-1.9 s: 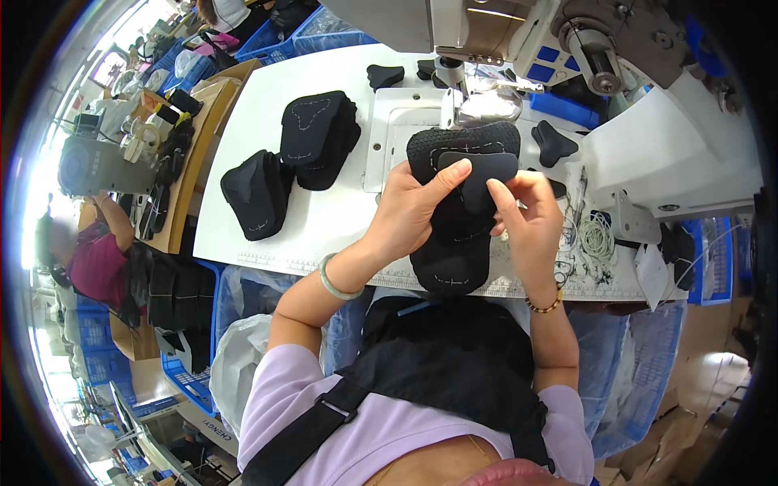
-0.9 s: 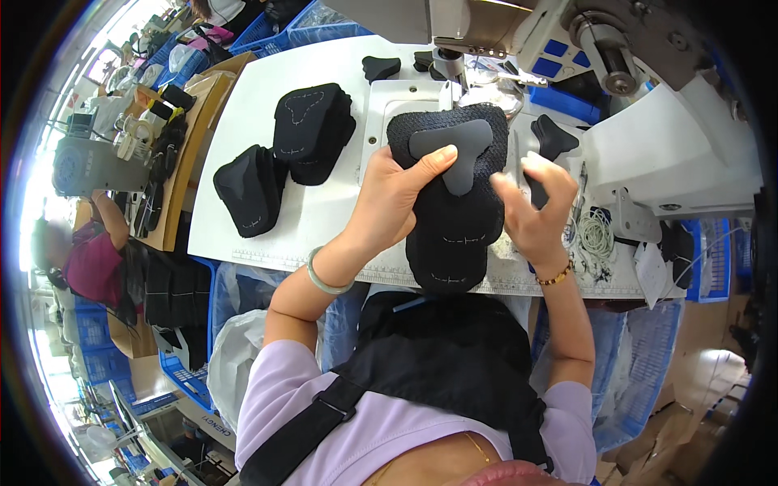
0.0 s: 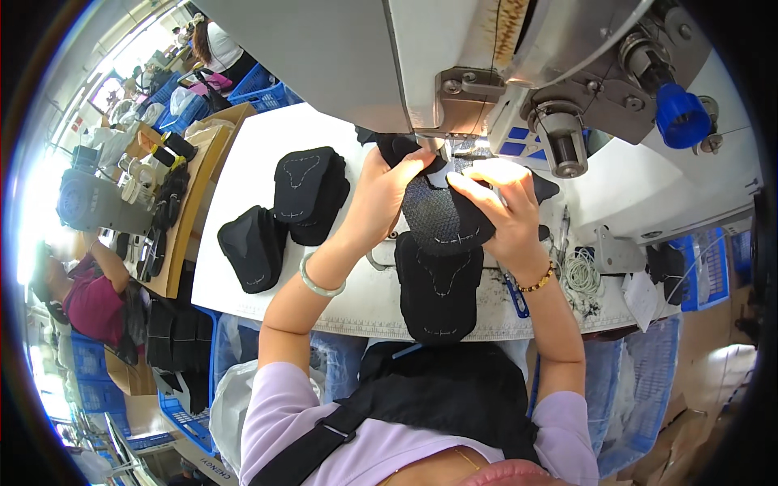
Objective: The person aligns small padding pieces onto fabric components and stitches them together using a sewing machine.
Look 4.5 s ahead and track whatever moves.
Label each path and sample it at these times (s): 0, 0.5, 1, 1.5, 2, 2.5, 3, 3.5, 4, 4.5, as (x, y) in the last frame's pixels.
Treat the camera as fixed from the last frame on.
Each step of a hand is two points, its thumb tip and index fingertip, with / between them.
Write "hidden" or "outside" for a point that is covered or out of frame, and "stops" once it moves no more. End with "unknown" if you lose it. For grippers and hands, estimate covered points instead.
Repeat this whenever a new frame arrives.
black mesh fabric panel: (435, 194) (446, 197) (435, 195) (438, 183) (443, 183) (450, 180) (447, 182) (454, 174) stops
black T-shaped padding piece: (419, 156) (426, 158) (417, 155) (409, 150) (402, 156) (411, 168) (415, 179) (440, 191) (439, 184) (452, 186)
left hand: (424, 156)/(430, 148) (435, 170)/(440, 166) (429, 162)/(437, 156) (424, 160)/(438, 153) (423, 158)/(438, 155) (434, 171)/(437, 170) (412, 157)/(425, 152) (431, 173)/(437, 175) (382, 214)/(392, 185) (427, 209)/(440, 172)
right hand: (458, 212)/(454, 181) (467, 207)/(461, 176) (472, 216)/(452, 178) (477, 221)/(453, 192) (482, 202)/(472, 181) (515, 176)/(503, 157) (509, 167)/(512, 147) (479, 204)/(471, 193) (489, 196)/(480, 185) (491, 196)/(481, 184)

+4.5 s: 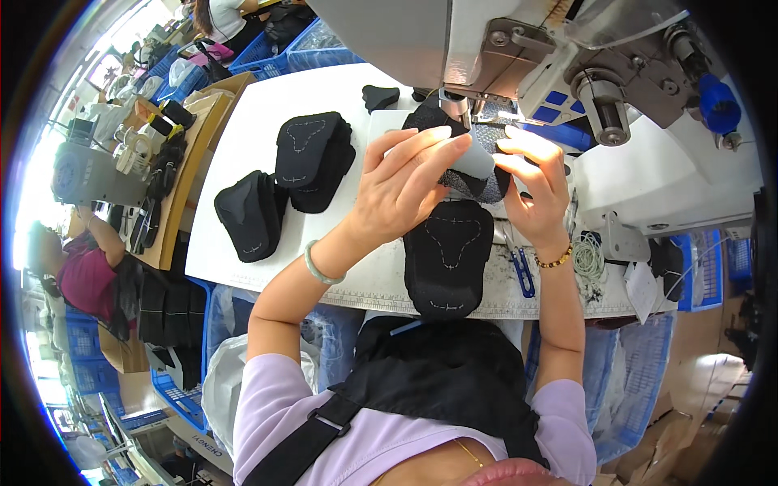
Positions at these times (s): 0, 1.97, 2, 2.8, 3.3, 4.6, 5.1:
black mesh fabric panel: (472, 148) (465, 142) (464, 141) (465, 145) (463, 147) (465, 148) (456, 153)
black T-shaped padding piece: (468, 157) (451, 133) (451, 132) hidden hidden (460, 155) (458, 143)
left hand: (439, 179)/(458, 140) (417, 132)/(438, 125) (419, 133)/(439, 124) (430, 154)/(447, 139) (433, 165)/(446, 139) (420, 171)/(452, 138) (427, 149)/(446, 124)
right hand: (506, 171)/(498, 157) (484, 160)/(487, 137) (483, 159)/(486, 136) (476, 171)/(478, 152) (486, 157)/(488, 138) (483, 191)/(480, 175) (482, 174)/(476, 155)

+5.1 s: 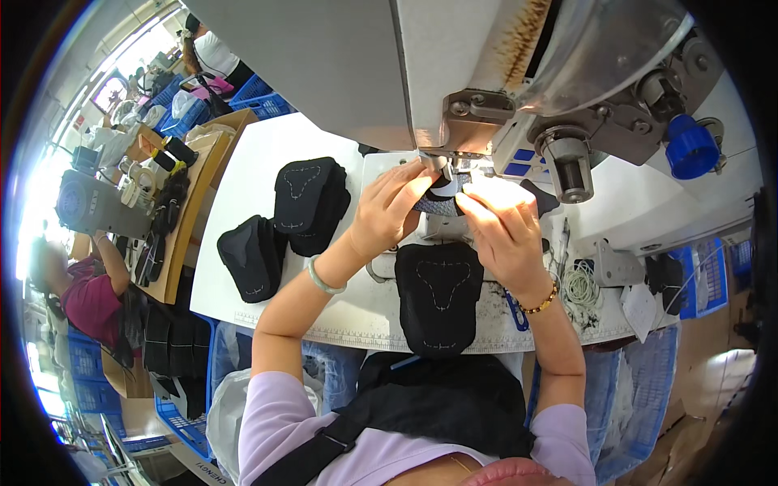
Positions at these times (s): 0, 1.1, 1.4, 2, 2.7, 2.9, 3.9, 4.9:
black mesh fabric panel: (442, 198) (424, 182) (421, 195) (425, 204) (465, 222) (468, 220) (439, 204) (289, 182)
black T-shaped padding piece: (445, 187) (452, 176) (444, 176) (428, 177) (433, 200) (434, 199) (417, 165) (280, 158)
left hand: (416, 193)/(432, 170) (415, 157)/(428, 159) (416, 164)/(430, 164) (421, 183)/(433, 163) (461, 213)/(460, 208) (463, 213)/(461, 206) (431, 179)/(435, 174) (269, 178)/(271, 172)
right hand: (469, 216)/(462, 199) (465, 210)/(463, 187) (446, 225)/(439, 201) (452, 237)/(439, 214) (492, 224)/(489, 204) (491, 224)/(488, 201) (485, 231)/(469, 211) (538, 224)/(548, 212)

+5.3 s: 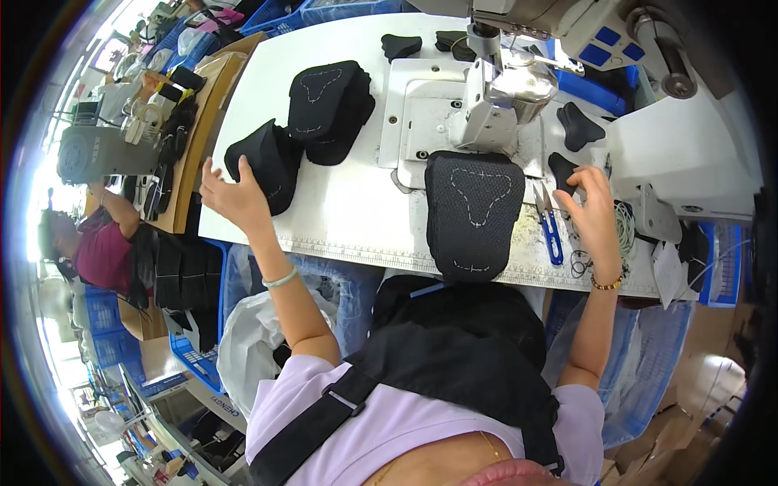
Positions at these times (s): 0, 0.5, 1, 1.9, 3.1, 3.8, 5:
black mesh fabric panel: (473, 214) (467, 216) (477, 202) (486, 177) (484, 112) (491, 108) (492, 97)
black T-shaped padding piece: (563, 171) (486, 181) (501, 160) (504, 133) (469, 60) (473, 53) (456, 42)
left hand: (245, 157)/(221, 157) (457, 186)/(461, 157) (486, 167)/(492, 166) (487, 141)/(494, 140) (464, 63)/(473, 58) (473, 76)/(478, 71) (463, 70)/(473, 67)
right hand: (562, 193)/(575, 186) (490, 219)/(499, 212) (487, 200)/(497, 201) (507, 154)/(519, 161) (502, 136)/(500, 95) (505, 132)/(506, 96) (517, 132)/(509, 111)

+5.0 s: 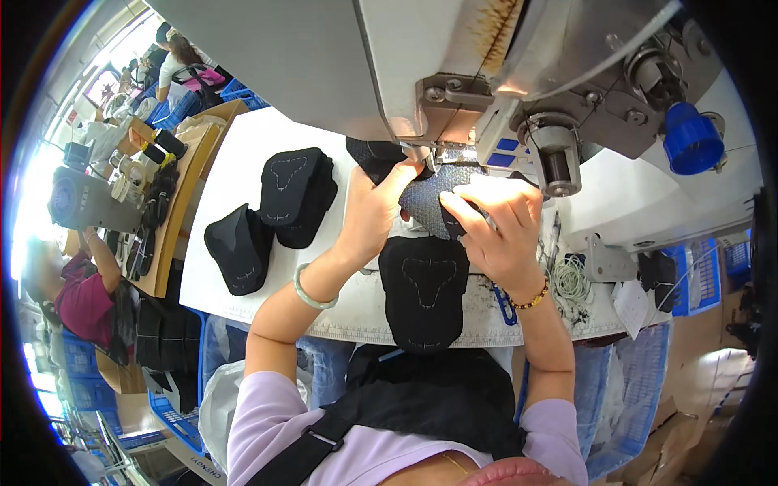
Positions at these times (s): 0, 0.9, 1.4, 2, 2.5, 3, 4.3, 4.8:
black mesh fabric panel: (428, 197) (436, 184) (431, 186) (435, 188) (433, 184) (441, 184) (439, 195) (429, 183)
black T-shaped padding piece: (393, 154) (388, 164) (396, 171) (416, 198) (425, 190) (438, 192) (435, 185) (421, 174)
left hand: (409, 164)/(419, 159) (422, 164)/(424, 164) (369, 172)/(403, 165) (411, 174)/(416, 169) (369, 207)/(368, 185) (422, 217)/(431, 170) (402, 195)/(428, 178) (396, 174)/(416, 163)
right hand: (459, 217)/(448, 202) (489, 193)/(472, 174) (496, 178)/(490, 160) (465, 213)/(462, 206) (476, 218)/(463, 207) (473, 213)/(465, 204) (456, 217)/(450, 204) (444, 204)/(438, 188)

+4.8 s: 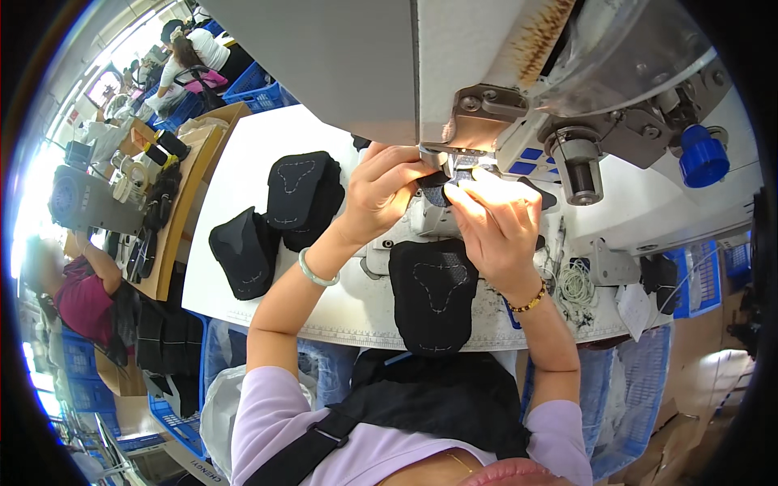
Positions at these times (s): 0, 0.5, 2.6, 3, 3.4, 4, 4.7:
black mesh fabric panel: (442, 188) (451, 184) (452, 201) (444, 197) (440, 192) (426, 178) (426, 204)
black T-shaped padding piece: (434, 180) (438, 182) (449, 202) (445, 188) (441, 179) (448, 176) (419, 171)
left hand: (409, 178)/(430, 169) (415, 190)/(430, 178) (409, 222)/(441, 184) (415, 190)/(436, 174) (418, 184)/(432, 167) (413, 140)/(425, 144) (415, 178)/(424, 162)
right hand: (457, 210)/(452, 194) (453, 210)/(456, 195) (470, 232)/(467, 221) (471, 221)/(458, 205) (465, 209)/(462, 190) (465, 199)/(465, 178) (448, 229)/(442, 213)

